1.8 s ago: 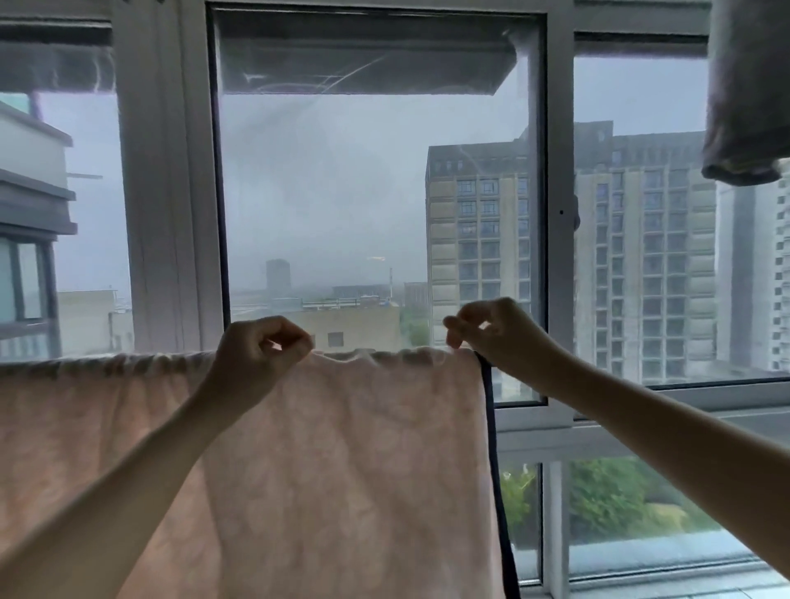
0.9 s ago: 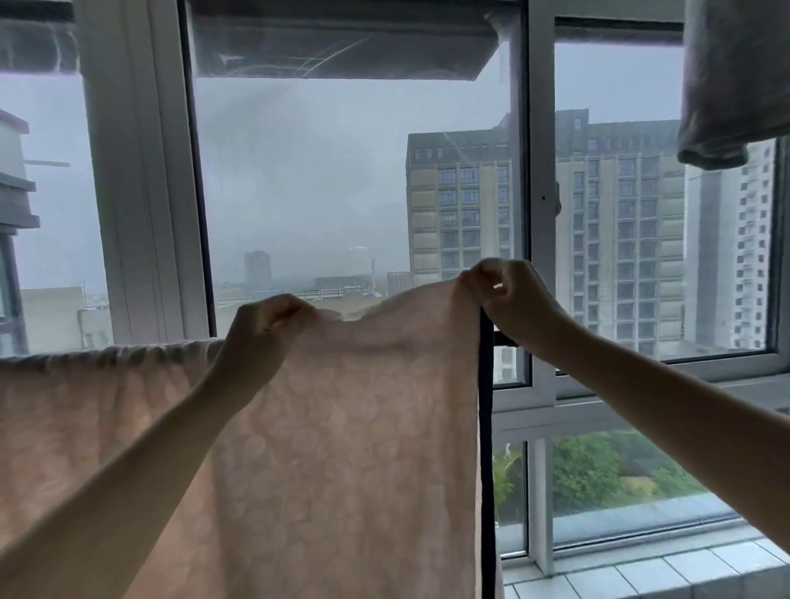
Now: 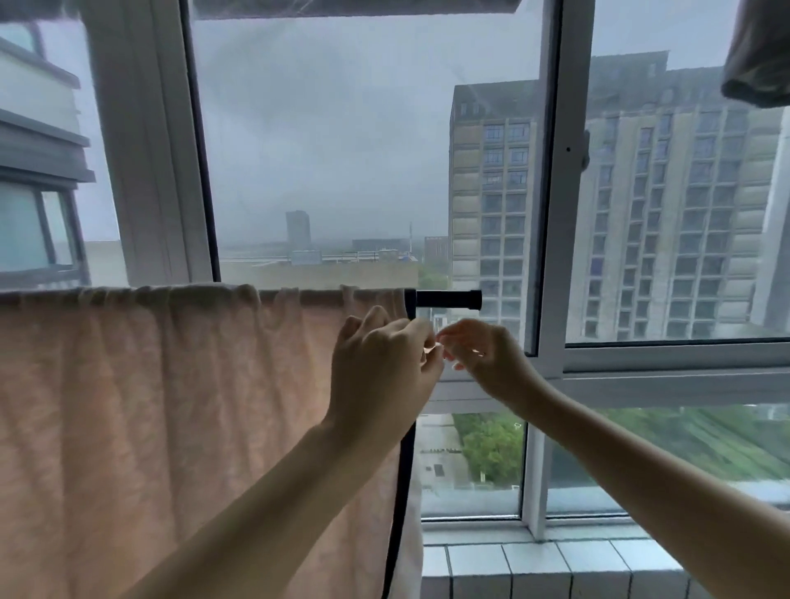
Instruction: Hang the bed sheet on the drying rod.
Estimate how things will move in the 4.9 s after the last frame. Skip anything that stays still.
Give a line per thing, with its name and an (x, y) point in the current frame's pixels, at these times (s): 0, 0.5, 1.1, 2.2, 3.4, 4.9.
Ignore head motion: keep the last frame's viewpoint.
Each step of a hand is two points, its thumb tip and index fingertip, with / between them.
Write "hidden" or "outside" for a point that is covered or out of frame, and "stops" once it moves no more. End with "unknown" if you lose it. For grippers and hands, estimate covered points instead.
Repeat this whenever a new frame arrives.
pink leaf-patterned bed sheet with dark trim: (210, 432) (215, 460) (296, 518) (241, 508) (245, 517) (210, 507)
left hand: (439, 351)/(428, 353) (401, 335)/(376, 342) (434, 274)/(413, 278) (428, 379)/(393, 374) (431, 543)/(416, 544) (201, 486)/(196, 497)
right hand: (443, 344)/(438, 341) (391, 327)/(390, 341) (460, 271)/(464, 276) (449, 383)/(464, 378) (457, 419)/(447, 429) (434, 477)/(430, 515)

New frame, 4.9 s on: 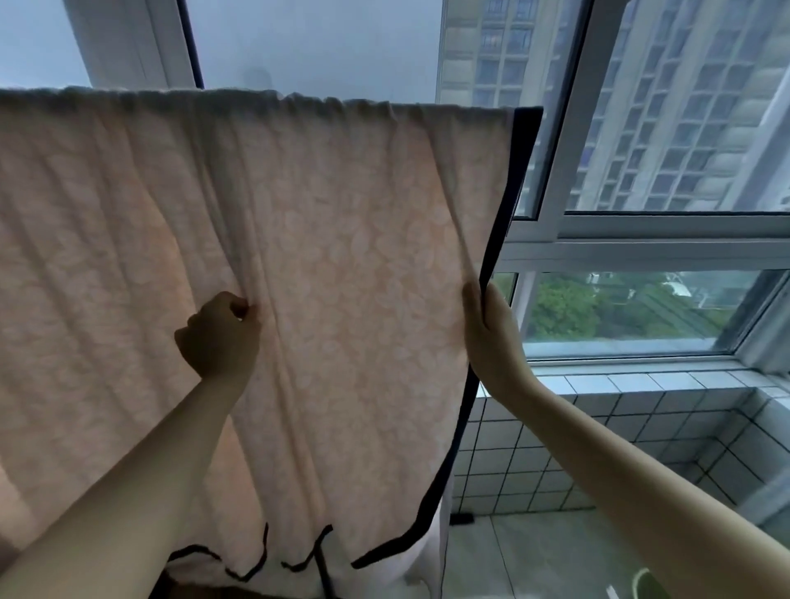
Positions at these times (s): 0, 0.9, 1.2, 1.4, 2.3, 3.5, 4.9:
pink leaf-patterned bed sheet with dark trim: (272, 309) (263, 319) (259, 320) (259, 330) (279, 336) (194, 268) (95, 282)
left hand: (251, 302)/(247, 311) (289, 419)/(288, 430) (293, 448)/(293, 463) (293, 434)/(291, 450) (265, 338)/(257, 360) (221, 97)/(227, 90) outside
right hand: (472, 282)/(468, 310) (479, 354)/(479, 370) (475, 373)/(475, 390) (469, 376)/(473, 385) (487, 321)/(494, 339) (424, 109)/(431, 105) (84, 89)/(124, 87)

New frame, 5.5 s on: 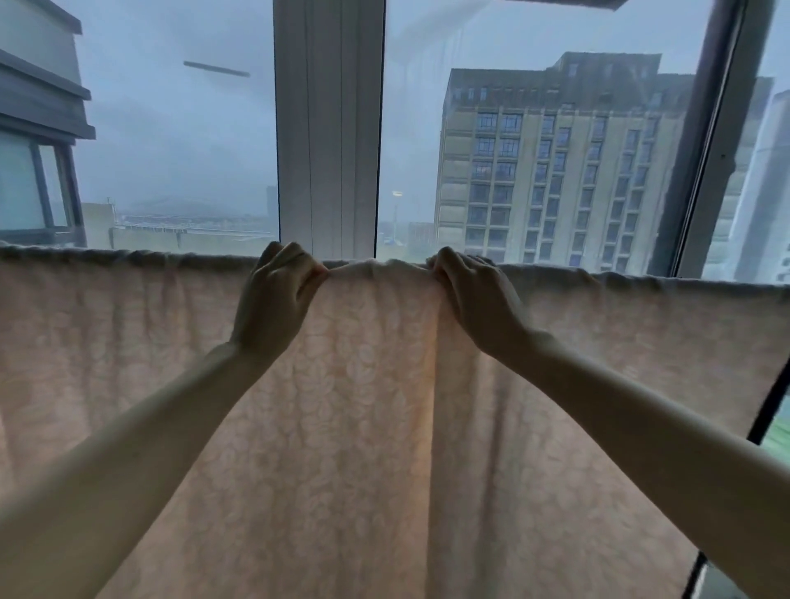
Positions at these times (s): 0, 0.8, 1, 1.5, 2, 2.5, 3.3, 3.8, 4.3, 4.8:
pink leaf-patterned bed sheet with dark trim: (370, 432) (377, 427) (372, 423) (362, 417) (347, 425) (280, 407) (155, 404) (159, 391) (119, 375) (40, 359)
left hand: (325, 271)/(315, 278) (332, 347)/(327, 341) (298, 262)/(293, 246) (271, 253)/(270, 260) (257, 269)/(256, 269) (169, 260)/(177, 248) (111, 270)/(114, 274) (90, 252)/(100, 247) (25, 258)/(38, 243) (12, 248)/(14, 253)
right hand: (437, 269)/(440, 275) (429, 353)/(430, 343) (425, 287)/(432, 268) (425, 263)/(423, 265) (400, 279)/(403, 269) (293, 269)/(303, 257) (214, 284)/(211, 287) (191, 269)/(208, 254) (115, 264)/(133, 252) (89, 252)/(97, 256)

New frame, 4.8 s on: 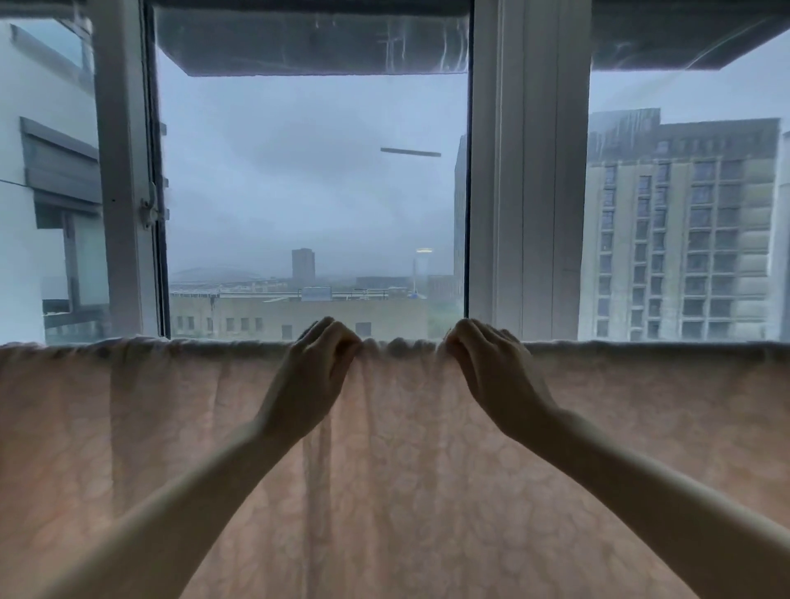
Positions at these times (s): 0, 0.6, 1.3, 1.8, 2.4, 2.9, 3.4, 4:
pink leaf-patterned bed sheet with dark trim: (413, 475) (405, 480) (323, 455) (239, 464) (216, 464) (194, 463) (190, 479) (139, 463)
left hand: (358, 344)/(356, 349) (356, 367)/(355, 361) (252, 356)/(263, 334) (244, 349)/(246, 346) (209, 360)/(218, 357) (142, 349)/(151, 340) (146, 386)/(154, 388) (71, 357)/(89, 345)
right hand: (447, 345)/(451, 350) (445, 377)/(444, 368) (322, 352)/(345, 350) (279, 342)/(300, 347) (275, 362)/(282, 354) (212, 341)/(220, 344) (234, 378)/(236, 374) (127, 358)/(149, 343)

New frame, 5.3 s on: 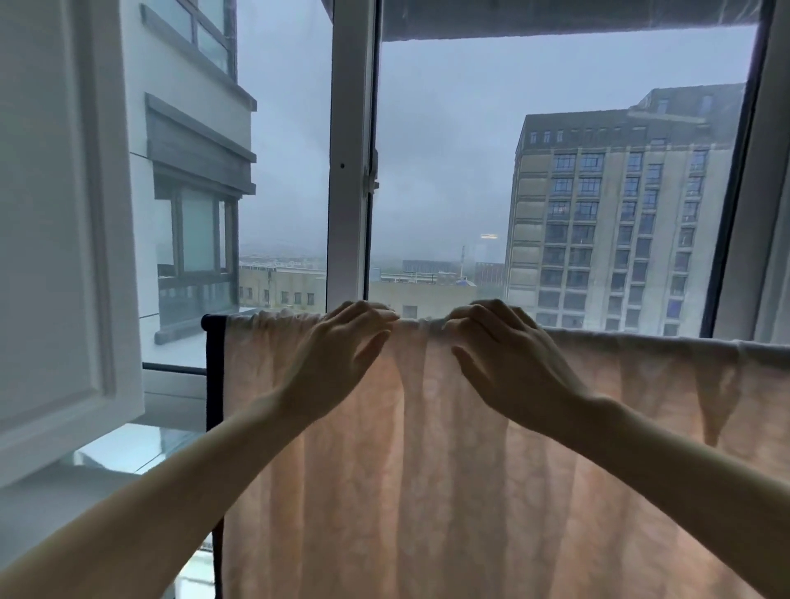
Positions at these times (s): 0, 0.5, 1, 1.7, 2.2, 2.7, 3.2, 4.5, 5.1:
pink leaf-patterned bed sheet with dark trim: (488, 475) (454, 459) (446, 470) (421, 460) (390, 457) (382, 452) (349, 434) (293, 460) (326, 458)
left hand: (392, 337)/(399, 322) (337, 324)/(339, 316) (373, 291)/(379, 290) (272, 310)/(271, 312) (233, 323)/(213, 328) (267, 334)/(257, 335) (176, 270)/(171, 273) (138, 389)/(143, 393) (198, 345)/(196, 354)
right hand: (457, 346)/(453, 335) (368, 340)/(375, 325) (425, 281)/(422, 289) (354, 318)/(364, 310) (310, 323)/(331, 329) (293, 325)/(316, 325) (274, 294)/(293, 305) (195, 325)/(203, 320) (244, 311)/(247, 312)

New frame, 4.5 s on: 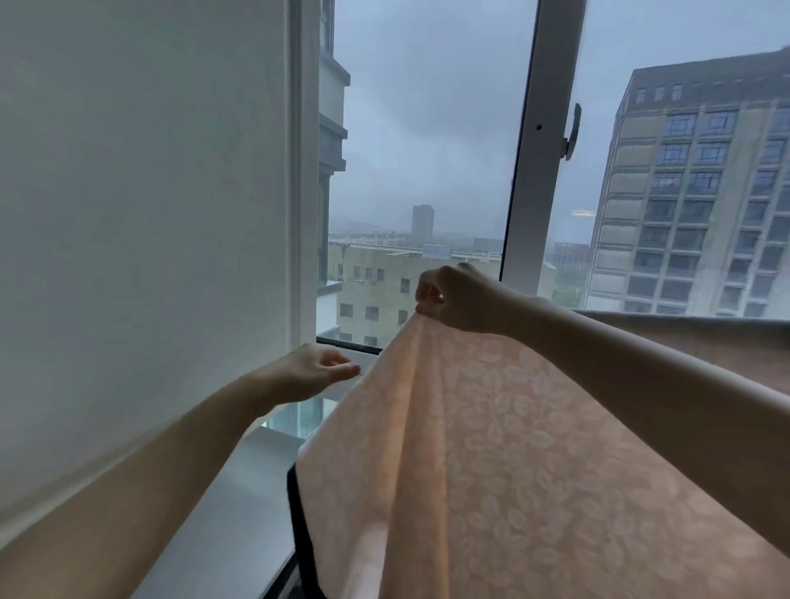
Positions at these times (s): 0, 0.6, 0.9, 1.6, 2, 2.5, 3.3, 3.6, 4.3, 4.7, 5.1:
pink leaf-patterned bed sheet with dark trim: (543, 469) (593, 475) (562, 466) (660, 483) (700, 491) (715, 510) (682, 508) (739, 522) outside outside outside
left hand: (360, 369)/(355, 372) (418, 329)/(413, 337) (385, 314)/(386, 321) (451, 288)/(453, 298) (486, 304)/(482, 311) (428, 292)/(447, 315) (419, 322)/(429, 322) (466, 298)/(465, 289) (751, 331)/(727, 310) (777, 345)/(762, 321) outside
right hand: (417, 307)/(419, 301) (474, 294)/(477, 295) (438, 288)/(444, 289) (571, 312)/(571, 310) (617, 304)/(614, 304) (634, 317)/(631, 315) (633, 310)/(632, 316) (697, 315)/(695, 314) outside outside outside

